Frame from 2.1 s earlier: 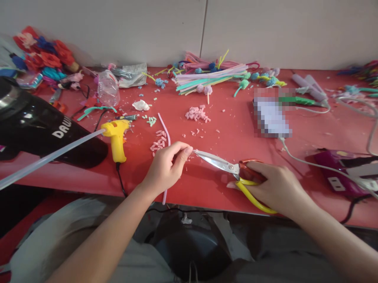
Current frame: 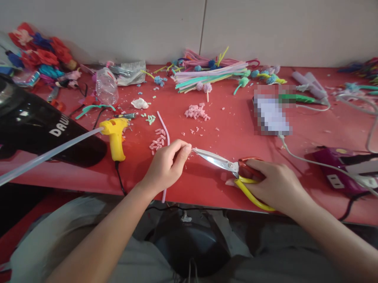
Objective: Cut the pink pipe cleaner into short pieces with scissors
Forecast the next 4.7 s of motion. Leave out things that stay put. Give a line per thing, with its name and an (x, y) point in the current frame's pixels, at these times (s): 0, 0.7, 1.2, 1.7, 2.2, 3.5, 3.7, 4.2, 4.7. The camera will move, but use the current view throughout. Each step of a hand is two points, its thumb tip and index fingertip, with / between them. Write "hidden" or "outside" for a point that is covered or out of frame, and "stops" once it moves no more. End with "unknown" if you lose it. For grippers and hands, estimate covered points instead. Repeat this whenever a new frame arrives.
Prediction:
left hand: (190, 149)/(191, 154) (190, 148)/(186, 159) (190, 148)/(186, 160) (191, 148)/(186, 160) (191, 148)/(188, 158) (189, 147)/(184, 161) (190, 147)/(186, 159) stops

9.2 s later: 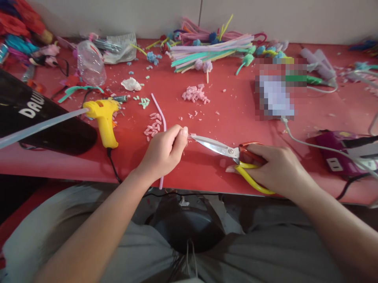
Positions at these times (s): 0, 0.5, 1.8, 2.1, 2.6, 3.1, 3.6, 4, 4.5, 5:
scissors with yellow and red handles: (237, 154) (238, 154) (239, 150) (237, 151) (234, 151) (233, 151) (232, 152) (231, 152) (250, 137) (244, 120)
short pink pipe cleaner piece: (190, 136) (191, 135) (190, 134) (153, 122) hidden hidden hidden hidden hidden hidden
short pink pipe cleaner piece: hidden hidden hidden hidden hidden hidden (185, 90) (186, 89) (189, 109) (207, 143)
left hand: (188, 132)/(179, 148) (187, 132)/(179, 147) (185, 130)/(182, 141) (149, 123)/(133, 145) (182, 96)/(182, 95) (185, 93)/(186, 95) (184, 89)/(182, 93) (185, 86)/(180, 99) (191, 106)/(185, 128) (208, 138)/(194, 159)
right hand: (226, 165)/(260, 165) (227, 166)/(262, 165) (229, 162)/(261, 164) (227, 164)/(258, 165) (227, 162)/(252, 164) (226, 161)/(251, 163) (225, 162)/(252, 162) (226, 161)/(250, 162) (232, 151)/(253, 157) (213, 149)/(230, 150)

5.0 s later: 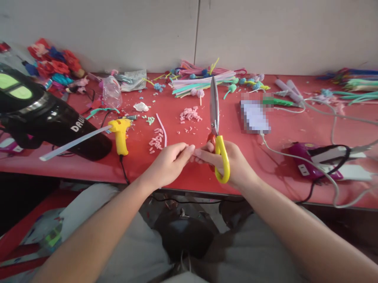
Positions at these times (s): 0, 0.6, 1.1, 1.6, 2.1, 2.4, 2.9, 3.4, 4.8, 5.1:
scissors with yellow and red handles: (217, 134) (219, 133) (219, 132) (217, 135) (227, 160) (224, 163) stops
short pink pipe cleaner piece: (194, 150) (197, 152) (197, 152) (197, 152) (183, 147) stops
left hand: (195, 147)/(186, 162) (195, 155)/(196, 155) (195, 154)/(194, 154) (195, 152)/(195, 154) (181, 145)/(180, 149) stops
right hand: (196, 153)/(211, 156) (198, 149)/(214, 154) (198, 149)/(213, 153) (198, 149)/(211, 154) (218, 172)/(242, 172) (215, 175)/(241, 173) stops

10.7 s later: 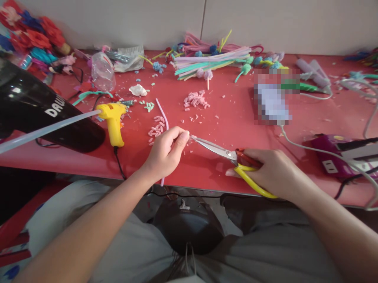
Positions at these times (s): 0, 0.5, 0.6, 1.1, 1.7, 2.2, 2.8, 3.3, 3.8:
scissors with yellow and red handles: (235, 158) (236, 159) (236, 159) (235, 158) (234, 157) (232, 157) (230, 158) (246, 138) (233, 126)
short pink pipe cleaner piece: (192, 137) (191, 138) (191, 138) (192, 137) (183, 134) (159, 114) hidden hidden hidden
short pink pipe cleaner piece: hidden hidden hidden hidden hidden hidden (186, 101) (188, 104) (203, 146)
left hand: (189, 134)/(183, 148) (186, 133)/(182, 147) (186, 133)/(182, 147) (187, 133)/(182, 148) (182, 132)/(176, 146) (159, 111)/(147, 127) (184, 106)/(183, 106) (185, 106)/(183, 111) (199, 146)/(200, 151)
right hand: (225, 170)/(257, 170) (225, 172)/(257, 170) (225, 172)/(258, 170) (225, 170)/(257, 169) (224, 170)/(257, 169) (224, 171)/(253, 171) (226, 169)/(246, 167) (231, 150)/(254, 156) (203, 145)/(227, 149)

